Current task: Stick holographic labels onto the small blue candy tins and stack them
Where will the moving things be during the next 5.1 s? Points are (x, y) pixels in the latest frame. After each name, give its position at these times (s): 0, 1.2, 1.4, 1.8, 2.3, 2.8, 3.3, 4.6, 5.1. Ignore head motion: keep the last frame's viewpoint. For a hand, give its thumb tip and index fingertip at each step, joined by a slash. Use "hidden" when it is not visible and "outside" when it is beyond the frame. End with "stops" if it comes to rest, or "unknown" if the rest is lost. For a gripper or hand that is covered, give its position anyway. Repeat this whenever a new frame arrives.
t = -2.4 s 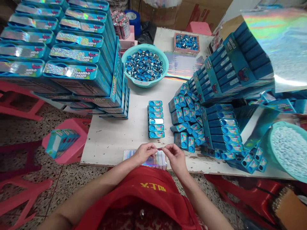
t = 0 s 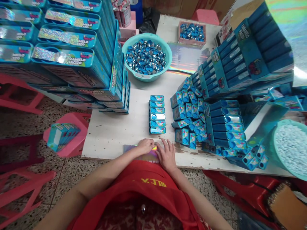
holographic label strip: (154, 148) (155, 125) stops
holographic label strip: hidden hidden hidden hidden hidden hidden (152, 148) (157, 115) (156, 116)
left hand: (152, 145)/(153, 148) (150, 126)/(151, 124) (149, 122)/(151, 120) (147, 131)/(150, 121) (152, 149)/(152, 147) (150, 145)/(150, 148) (150, 144)/(151, 146) (150, 115)/(150, 113) (148, 143)/(145, 142)
right hand: (157, 151)/(156, 144) (159, 125)/(160, 127) (159, 122)/(160, 123) (159, 121)/(165, 121) (164, 143)/(163, 142) (154, 150)/(152, 145) (156, 153)/(155, 153) (159, 116)/(165, 114) (167, 127)/(169, 124)

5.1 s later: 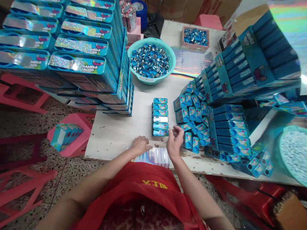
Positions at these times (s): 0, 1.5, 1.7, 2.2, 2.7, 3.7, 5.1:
holographic label strip: hidden (157, 131) (157, 113) stops
holographic label strip: hidden hidden hidden hidden hidden (145, 153) (159, 105)
left hand: (150, 145)/(148, 144) (154, 132)/(154, 133) (151, 113)/(152, 112) (150, 115)/(152, 113) (148, 130)/(149, 130) (144, 146)/(146, 149) (152, 109)/(151, 108)
right hand: (170, 129)/(172, 127) (161, 130)/(162, 132) (162, 113)/(162, 115) (162, 111)/(167, 110) (166, 114)/(173, 113) (151, 155)/(150, 157) (163, 104)/(166, 103)

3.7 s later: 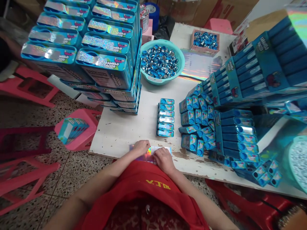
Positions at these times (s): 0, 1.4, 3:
holographic label strip: (150, 151) (166, 105) (165, 106)
left hand: (148, 145)/(149, 148) (158, 109)/(157, 108) (154, 140)/(155, 139)
right hand: (154, 155)/(154, 156) (170, 105)/(173, 104) (158, 140)/(159, 143)

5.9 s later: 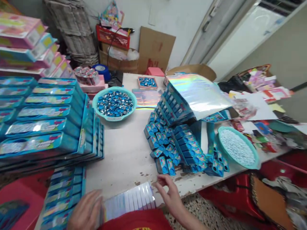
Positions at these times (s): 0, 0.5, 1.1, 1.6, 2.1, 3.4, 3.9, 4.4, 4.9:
tray of six blue candy tins: (189, 146) (190, 145) (167, 149) (135, 156) stops
holographic label sheet: (128, 202) (128, 202) (128, 202) (128, 202) (129, 204) stops
holographic label strip: hidden hidden hidden hidden hidden (119, 204) (131, 188) (124, 147) (126, 140)
left hand: (99, 201)/(101, 193) (172, 136)/(167, 131) (154, 126)/(153, 129) (121, 158)/(120, 154) (116, 200)/(118, 204) (116, 199)/(119, 202) (128, 191)/(130, 184) (119, 150)/(121, 147) (119, 146)/(120, 144)
right hand: (159, 181)/(158, 175) (185, 161)/(199, 156) (161, 170)/(174, 160) (135, 179)/(151, 163) (127, 200)/(123, 194) (122, 206)/(122, 207) (133, 187)/(134, 189) (128, 144)/(128, 144) (127, 139)/(131, 135)

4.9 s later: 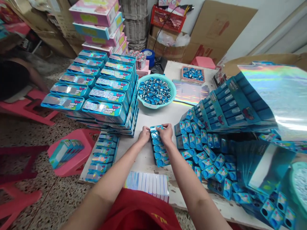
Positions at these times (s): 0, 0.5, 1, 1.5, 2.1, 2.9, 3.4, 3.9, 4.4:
holographic label strip: hidden hidden hidden (134, 179) (150, 156) (156, 135) stops
left hand: (148, 132)/(149, 130) (148, 147)/(147, 145) (134, 175)/(135, 177) (133, 174)/(135, 176) (148, 155)/(149, 157) (150, 142)/(150, 140) (130, 177)/(131, 176) stops
right hand: (157, 127)/(161, 125) (164, 129)/(164, 126) (140, 178)/(135, 172) (137, 184)/(135, 182) (153, 152)/(154, 154) (164, 133)/(165, 132) (137, 179)/(134, 177) (135, 184)/(131, 174) (135, 183)/(132, 174)

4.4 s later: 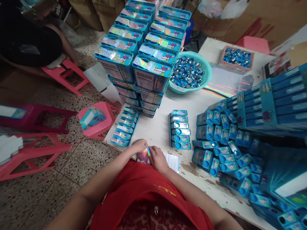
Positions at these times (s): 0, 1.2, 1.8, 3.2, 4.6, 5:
holographic label strip: (148, 152) (146, 155) (144, 154) (180, 125) stops
left hand: (146, 147)/(146, 149) (146, 146)/(146, 147) (146, 146)/(146, 148) (170, 127)/(169, 128) (142, 147)/(142, 149) (143, 144)/(144, 146)
right hand: (150, 155)/(148, 147) (150, 156)/(147, 149) (151, 154)/(151, 157) (183, 123)/(188, 121) (146, 153)/(142, 150) (148, 153)/(147, 156)

